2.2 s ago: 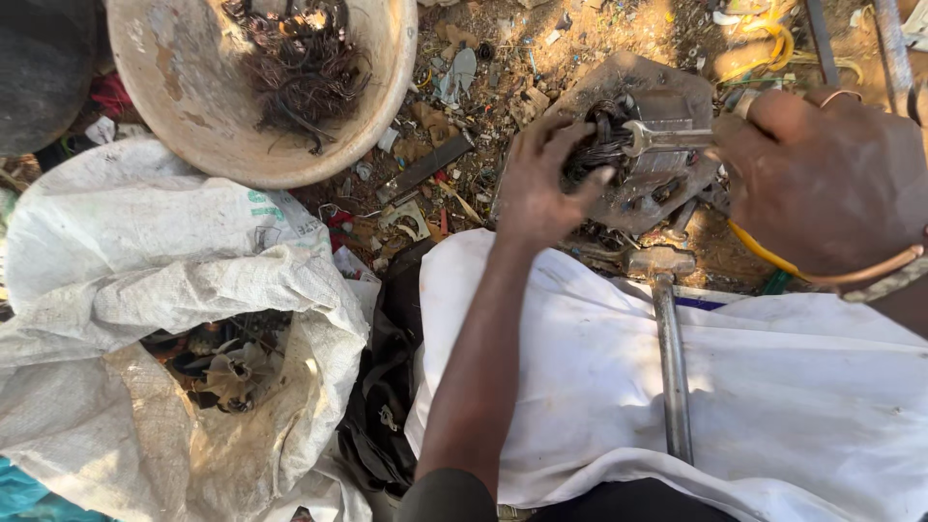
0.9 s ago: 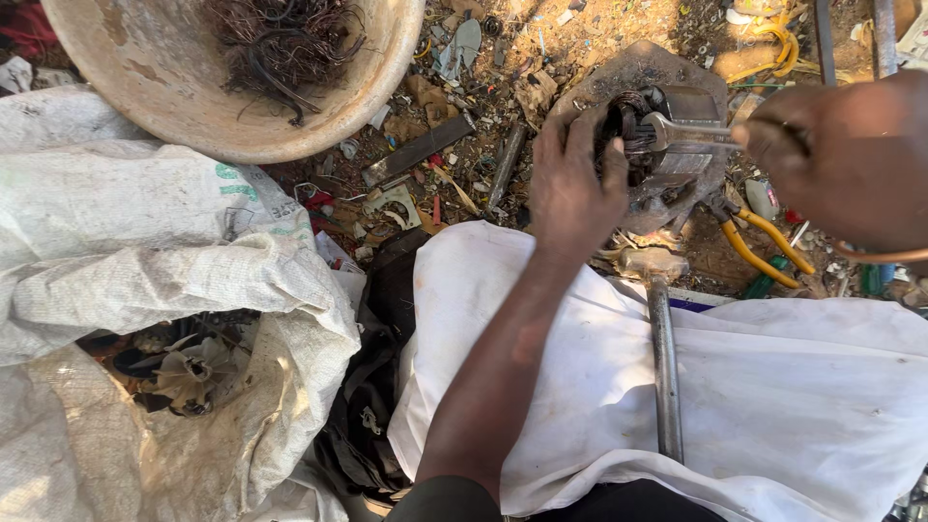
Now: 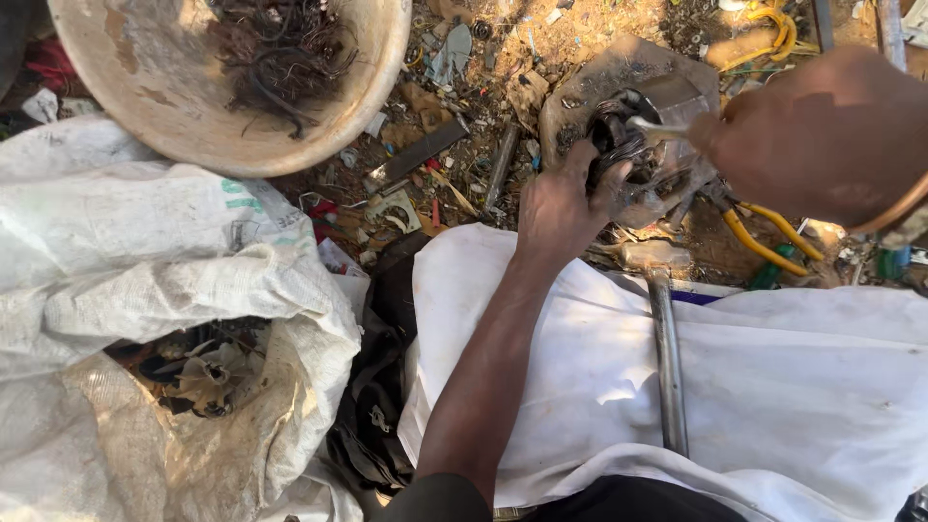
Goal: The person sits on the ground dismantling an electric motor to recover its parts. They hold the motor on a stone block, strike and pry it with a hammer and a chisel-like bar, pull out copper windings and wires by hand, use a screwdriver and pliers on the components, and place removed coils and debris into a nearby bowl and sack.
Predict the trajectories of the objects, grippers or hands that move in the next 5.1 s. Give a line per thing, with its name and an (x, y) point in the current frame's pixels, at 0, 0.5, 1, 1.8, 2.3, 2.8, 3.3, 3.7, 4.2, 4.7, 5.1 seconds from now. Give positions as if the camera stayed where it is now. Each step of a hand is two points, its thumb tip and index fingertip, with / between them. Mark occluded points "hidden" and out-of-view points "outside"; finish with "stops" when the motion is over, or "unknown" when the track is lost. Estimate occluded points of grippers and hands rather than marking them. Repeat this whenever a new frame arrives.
silver open-ended wrench: (682, 130) (689, 161) (681, 167) (689, 133) (672, 166) (669, 165) (687, 133) (691, 94) (724, 103) (700, 92) (688, 94)
motor stator with copper windings: (650, 123) (643, 128) (643, 131) (648, 122) (649, 124) (650, 119) (664, 103) (624, 116) (626, 114) (606, 111) (614, 113)
steel-handled hammer: (667, 345) (667, 345) (667, 345) (667, 345) (667, 345) (667, 345) (667, 345) (667, 345) (667, 345) (688, 329) (783, 249)
left hand: (627, 170)/(596, 161) (616, 174)/(591, 165) (617, 172)/(587, 164) (608, 161)/(601, 156) (612, 166)/(599, 152) (611, 173)/(598, 154) (643, 168)/(629, 128) (724, 117)/(740, 80) (728, 121)/(733, 75) (678, 112)/(688, 56) (663, 129)/(673, 61)
right hand: (754, 176)/(735, 141) (749, 203)/(716, 157) (762, 209)/(710, 176) (721, 164)/(712, 150) (738, 203)/(704, 157) (702, 192)/(695, 153) (719, 153)/(710, 105) (696, 99)/(714, 52) (704, 199)/(714, 195) (661, 274)/(654, 282) (771, 220)/(806, 194)

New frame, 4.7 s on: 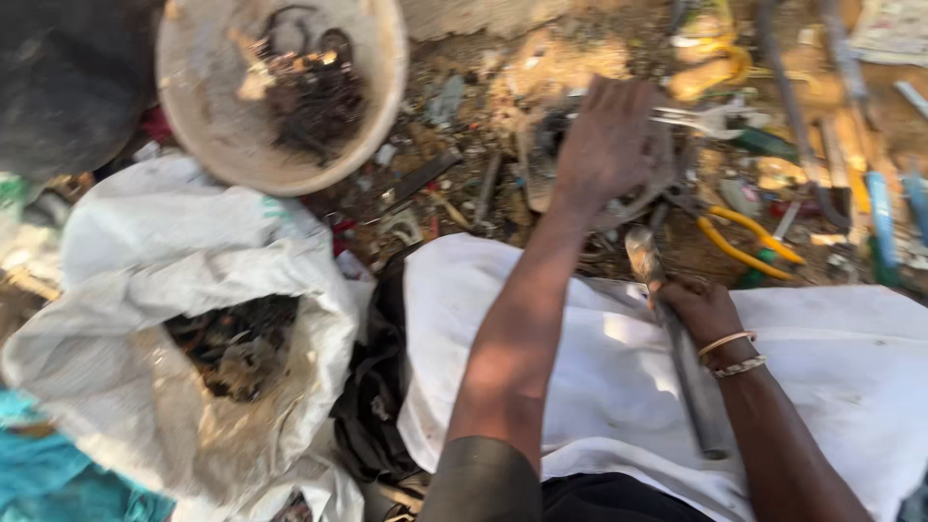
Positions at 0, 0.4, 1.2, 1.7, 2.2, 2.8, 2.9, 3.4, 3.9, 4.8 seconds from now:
silver open-ended wrench: (660, 115) (650, 117) (617, 120) (597, 125) (582, 128) (595, 135) (626, 138) (609, 148) (607, 149) (586, 179)
steel-handled hammer: (679, 336) (736, 245) (765, 244) (731, 240) (676, 227) (747, 237) (764, 239) (745, 249) (728, 269) (673, 269)
left hand: (644, 133)/(644, 85) (633, 149)/(631, 90) (641, 142)/(634, 102) (632, 146)/(627, 103) (638, 153)/(624, 100) (634, 148)/(664, 106) (670, 134)/(703, 88) (664, 150)/(643, 98) (631, 176)/(627, 82) (598, 188)/(609, 90)
right hand: (654, 285)/(652, 295) (737, 223)/(771, 198) (775, 188)/(762, 190) (721, 195)/(733, 194) (665, 215)/(704, 171) (711, 213)/(751, 170) (728, 222)/(774, 163) (718, 227)/(757, 178) (701, 238)/(735, 216) (662, 256)/(688, 225)

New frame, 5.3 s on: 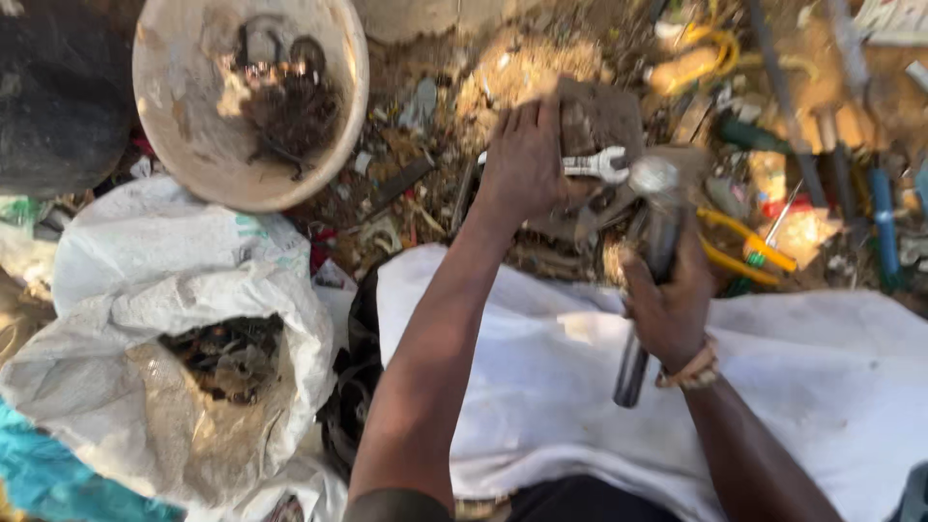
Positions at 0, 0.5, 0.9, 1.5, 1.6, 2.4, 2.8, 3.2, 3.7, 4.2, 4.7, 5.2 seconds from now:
silver open-ended wrench: (558, 164) (561, 166) (558, 169) (557, 167) (549, 172) (546, 169) (553, 182) (427, 146) (457, 193) stops
motor stator with copper windings: (568, 139) (569, 137) (570, 139) (575, 139) (575, 136) (577, 138) (580, 144) (580, 144) (598, 141) (576, 149) (586, 135) (580, 143)
steel-handled hammer: (650, 276) (707, 275) (654, 281) (729, 286) (625, 276) (629, 287) (680, 342) (661, 357) (630, 362) stops
left hand: (609, 191)/(557, 92) (602, 193)/(558, 89) (598, 198)/(557, 95) (601, 187)/(559, 91) (601, 189)/(556, 90) (575, 177)/(561, 83) (552, 164)/(543, 99) (426, 129)/(412, 127) (516, 123)/(538, 138) (518, 133)/(529, 149) (496, 137)/(509, 153) (544, 106)/(538, 115)
right hand: (637, 260)/(685, 213) (678, 243)/(699, 243) (650, 253)/(703, 223) (720, 241)/(734, 240) (634, 257)/(651, 238) (633, 270)/(695, 222) (650, 305)/(669, 264) (642, 336)/(658, 281) (611, 282)/(612, 248) (560, 203)/(529, 140) (570, 182)/(586, 102) (571, 196)/(581, 93)

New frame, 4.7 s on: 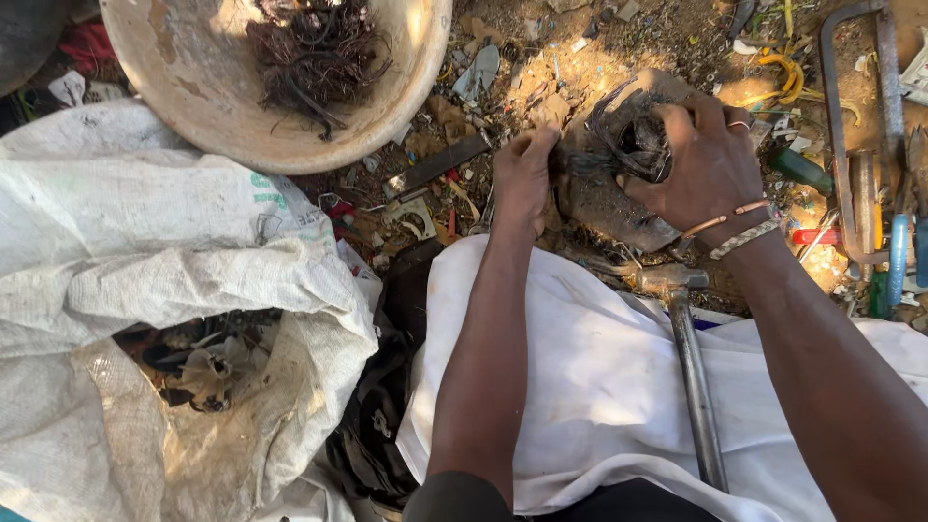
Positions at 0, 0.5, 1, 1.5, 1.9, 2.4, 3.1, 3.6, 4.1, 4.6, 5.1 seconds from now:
motor stator with copper windings: (660, 142) (653, 149) (666, 149) (657, 161) (656, 161) (656, 160) (650, 162) (657, 159) stops
flat metal chisel bar: (747, 168) (747, 168) (747, 168) (747, 168) (719, 194) (841, 255) (860, 311) (848, 300) (733, 242) (760, 253) (719, 250)
bunch of dark copper wire: hidden hidden hidden hidden hidden hidden (589, 160) (597, 166) (544, 185) (300, 51) hidden
left hand: (552, 128)/(559, 147) (624, 105)/(608, 112) (611, 103)/(606, 84) (596, 114)/(589, 87) (605, 131)/(594, 130) (622, 139)/(618, 127) (614, 124)/(601, 119) (610, 119)/(608, 101) (507, 121)/(523, 128) (289, 21)/(242, 5) (561, 111)/(578, 123)
right hand: (632, 188)/(667, 109) (627, 202)/(659, 98) (630, 205)/(697, 144) (796, 258)/(805, 265) (648, 248)/(692, 229) (777, 321)/(768, 277) (762, 294)/(737, 285) (732, 281)/(717, 282) (661, 303)/(665, 296) (692, 304)/(698, 306) (675, 284)/(666, 287)

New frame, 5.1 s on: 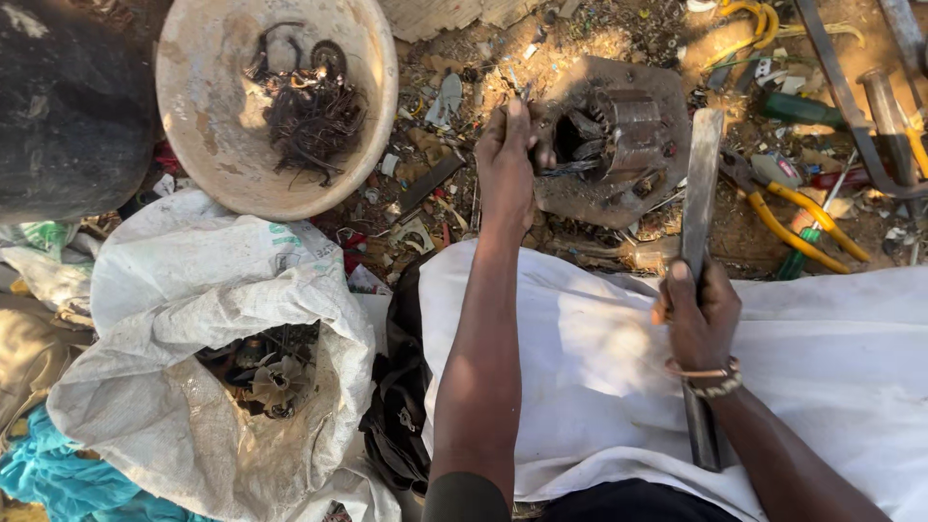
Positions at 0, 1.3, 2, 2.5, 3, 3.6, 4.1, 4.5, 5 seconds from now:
silver open-ended wrench: (476, 203) (476, 203) (476, 203) (476, 203) (476, 203) (476, 203) (477, 191) (437, 134) (570, 84)
flat metal chisel bar: (697, 210) (577, 257) (812, 218) (694, 202) (733, 165) (723, 172) (712, 179) stops
bunch of dark copper wire: (558, 168) hidden (545, 168) (357, 180) hidden hidden hidden hidden hidden
left hand: (516, 110)/(537, 117) (569, 90)/(573, 94) (523, 105)/(524, 103) (320, 138)/(339, 143) (557, 178)/(546, 150) (584, 156)/(567, 150) (468, 174)/(458, 178) (455, 151)/(452, 158) (553, 119)/(559, 91)
right hand: (676, 254)/(673, 258) (582, 294)/(584, 272) (681, 255)/(704, 246) (668, 283)/(674, 278) (732, 210)/(737, 210) (656, 171)/(660, 148) (734, 188)/(741, 186) (769, 196)/(771, 193) (736, 209)/(744, 201)

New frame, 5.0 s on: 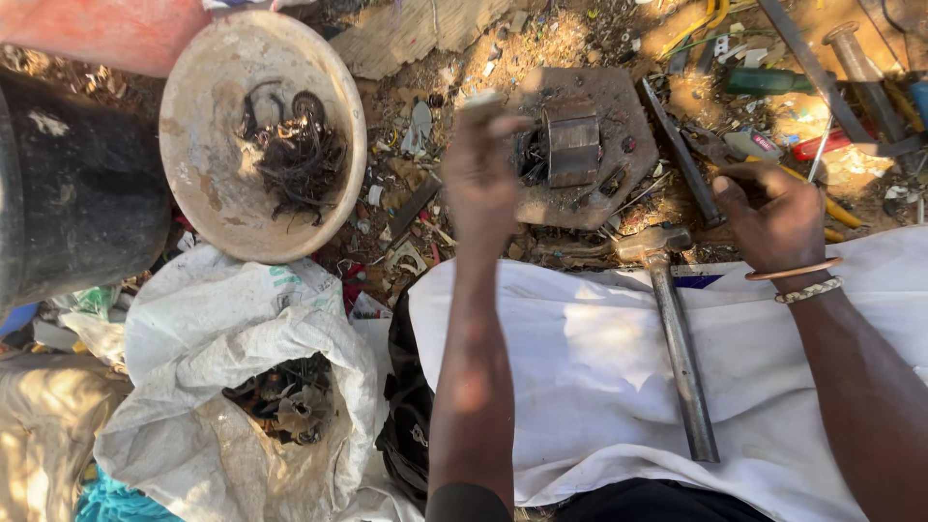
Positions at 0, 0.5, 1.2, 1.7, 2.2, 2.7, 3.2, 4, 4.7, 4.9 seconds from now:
silver open-ended wrench: (483, 109) (599, 143) (582, 139) (594, 136) (595, 132) (592, 124) (588, 133) (573, 137) stops
motor stator with copper windings: (563, 149) (567, 147) (569, 137) (569, 137) (574, 138) (573, 139) (570, 137) stops
steel-handled hammer: (677, 341) (677, 341) (686, 339) (710, 275) (704, 261) (746, 244) (728, 248) (811, 260) (747, 255) (779, 276)
left hand: (506, 132)/(505, 106) (663, 116)/(632, 106) (646, 119)/(618, 83) (626, 106)/(602, 84) (624, 117)/(601, 93) (637, 118)/(596, 99) (641, 128)/(598, 105) (656, 120)/(594, 99) (655, 115)/(599, 96) (657, 131)/(602, 108)
right hand: (721, 187)/(730, 177) (722, 188)/(732, 182) (677, 293)/(706, 269) (767, 211)/(776, 218) (752, 222)/(777, 214) (791, 216)/(809, 212) (765, 212)/(782, 221) (821, 228)/(835, 233) (781, 221)/(796, 226) (828, 242)/(837, 246)

